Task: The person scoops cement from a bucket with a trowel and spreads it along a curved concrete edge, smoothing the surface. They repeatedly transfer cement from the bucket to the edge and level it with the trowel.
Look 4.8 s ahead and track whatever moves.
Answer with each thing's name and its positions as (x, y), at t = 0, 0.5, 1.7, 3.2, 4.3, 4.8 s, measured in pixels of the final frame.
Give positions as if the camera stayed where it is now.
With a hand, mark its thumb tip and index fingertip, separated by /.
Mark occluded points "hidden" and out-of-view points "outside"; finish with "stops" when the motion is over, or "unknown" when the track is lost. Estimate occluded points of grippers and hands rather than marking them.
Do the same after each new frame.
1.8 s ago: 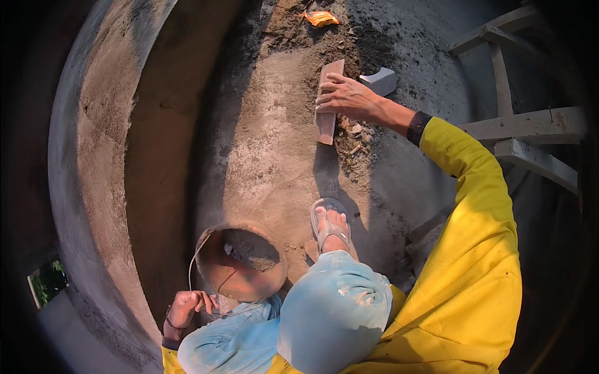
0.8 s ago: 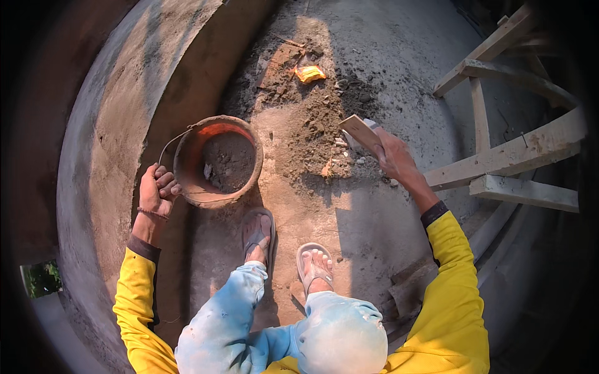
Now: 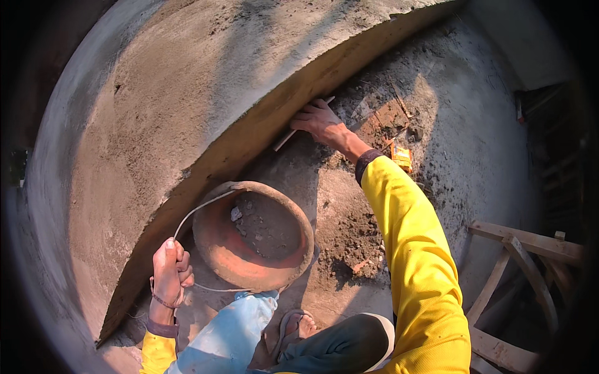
orange bucket with wire handle: (253, 236) (254, 227) (255, 228) (252, 232) (240, 234) (279, 193)
flat rectangular tile scraper: (301, 125) (384, 81) (318, 130) (387, 153) (399, 191) (445, 176)
orange snack wrapper: (402, 157) (402, 157) (402, 157) (402, 157) (402, 157) (443, 184)
left hand: (169, 235)/(178, 256) (181, 240)/(192, 256) (181, 238)/(193, 250) (176, 238)/(190, 244) (169, 232)/(182, 227) (194, 198)/(217, 194)
right hand: (310, 126)/(295, 123) (394, 86)/(388, 79) (321, 131)/(307, 132) (384, 150)/(373, 149) (409, 194)/(396, 184) (447, 186)/(445, 174)

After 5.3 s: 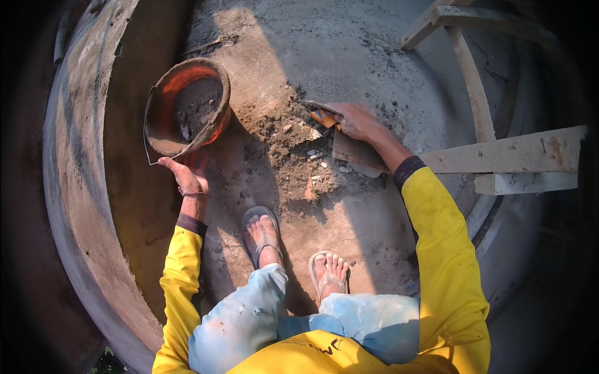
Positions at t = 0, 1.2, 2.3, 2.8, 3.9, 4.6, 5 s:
flat rectangular tile scraper: (323, 108) (385, 203) (388, 203) (393, 203) (337, 175) (244, 53) (187, 60)
orange snack wrapper: (324, 118) (334, 98) stops
bunch of broken brown tiles: (358, 151) (370, 153) (312, 115) (177, 85) (184, 95) stops
left hand: (157, 159)/(179, 144) (367, 140)/(361, 128) (295, 149)/(282, 126) (175, 118)/(158, 114) (299, 129)/(291, 123) (176, 70)/(176, 61) (175, 107)/(172, 107)
right hand: (340, 117)/(327, 107) (387, 216)/(390, 205) (389, 211)/(394, 198) (394, 208)/(400, 196) (330, 159)/(335, 150) (245, 91)/(246, 58) (199, 78)/(197, 45)

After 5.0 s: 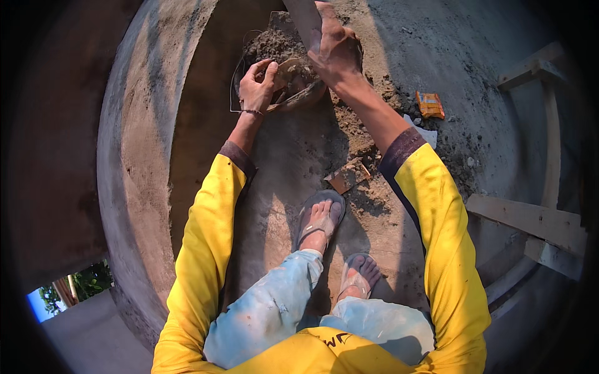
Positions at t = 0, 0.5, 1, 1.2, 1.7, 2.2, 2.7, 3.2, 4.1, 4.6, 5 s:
flat rectangular tile scraper: (304, 21) (477, 145) (403, 116) (385, 128) (371, 51) (300, 20) (420, 62) (365, 56) (359, 151) (423, 144) (471, 168)
orange snack wrapper: (430, 105) (430, 105) (402, 80) (403, 84) (403, 84) (403, 84) (403, 84) (403, 84) (403, 84) (407, 143) (378, 152)
white broken block: (424, 136) (424, 136) (400, 152) (384, 164) (348, 87) (292, 69) stops
small terracotta tile shard: (348, 176) (348, 176) (378, 164) (374, 167) (336, 86) (285, 88) (290, 82) stops
left hand: (274, 62)/(270, 62) (315, 165)/(298, 153) (359, 135)/(339, 124) (364, 138)/(346, 125) (297, 50)/(305, 43) (270, 54)/(254, 52) (303, 151)/(284, 144) (278, 86)/(294, 86) (292, 123)/(287, 125) (330, 150)/(318, 131) (352, 135)/(340, 118)
right hand: (312, 41)/(317, 10) (485, 143)/(493, 133) (405, 131)/(410, 114) (382, 150)/(380, 133) (359, 63)/(358, 42) (310, 16)/outside (430, 72)/(430, 59) (387, 59)/(372, 50) (358, 155)/(350, 155) (427, 158)/(430, 147) (461, 187)/(471, 175)

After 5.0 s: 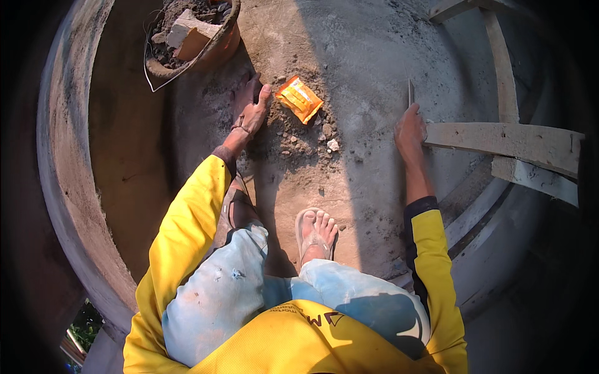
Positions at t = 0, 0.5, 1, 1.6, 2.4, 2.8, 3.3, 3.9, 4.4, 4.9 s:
flat rectangular tile scraper: (411, 99) (341, 112) (315, 122) outside (275, 59) (296, 87) (258, 99) (393, 169) (301, 158) (289, 117)
orange snack wrapper: (299, 99) (299, 99) (327, 92) (318, 84) (318, 84) (318, 84) (281, 130) (317, 136) (275, 122) (262, 56)
left hand: (269, 87)/(255, 75) (285, 101)/(268, 80) (292, 98)/(285, 90) outside (197, 59)/(173, 46) (250, 127)/(228, 117) (236, 136)/(222, 124) (248, 148)/(230, 127) (260, 133)/(258, 131) (244, 70)/(237, 61)
right hand: (403, 119)/(412, 106) (339, 108)/(344, 97) (307, 115)/(304, 112) outside (367, 37)/(370, 34) (320, 92)/(308, 79) (267, 98)/(261, 97) (394, 169)/(409, 162) (298, 147)/(297, 132) (281, 94)/(278, 86)

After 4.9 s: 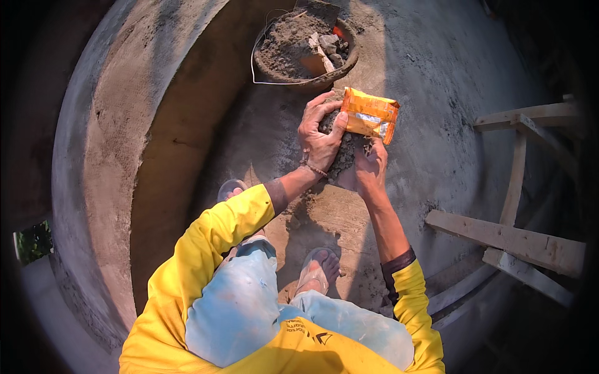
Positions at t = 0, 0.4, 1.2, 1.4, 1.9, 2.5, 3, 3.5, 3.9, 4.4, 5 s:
flat rectangular tile scraper: (354, 168) (359, 22) (368, 105) (321, 145) (359, 155) (291, 153) (382, 250) (337, 202) (322, 200) (360, 52) (401, 131)
orange snack wrapper: (370, 115) outside (337, 55) stops
left hand: (346, 116)/(342, 104) outside (290, 231)/(312, 221) (291, 243)/(309, 251) (286, 198)/(301, 186) (251, 187)/(227, 171) (297, 221)/(286, 176) (311, 210)/(296, 169) (313, 188)/(308, 166) (313, 20)/(330, 6) (281, 198)/(296, 187)
right hand: (356, 147)/(355, 139) (360, 29)/(361, 8) (377, 128)/(375, 112) (328, 153)/(318, 140) (369, 177)/(368, 155) (292, 160)/(281, 150) (388, 247)/(397, 243) (340, 202)/(353, 197) (314, 199)/(319, 191) (350, 58)/(354, 49) (406, 144)/(406, 129)

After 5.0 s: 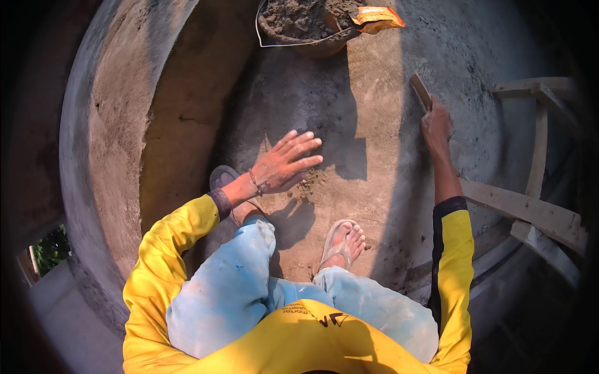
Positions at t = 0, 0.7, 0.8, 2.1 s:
orange bucket with wire handle: (309, 22) (309, 22) (309, 22) (314, 2)
flat rectangular tile scraper: (422, 94) (381, 160) (379, 165) (480, 42)
left hand: (300, 168)/(316, 156) (295, 178)/(281, 147) (298, 178)/(279, 147) (251, 33)/(267, 35)
right hand: (428, 107)/(427, 91) (377, 153)/(382, 145) (381, 155)/(388, 149) (470, 63)/(485, 52)

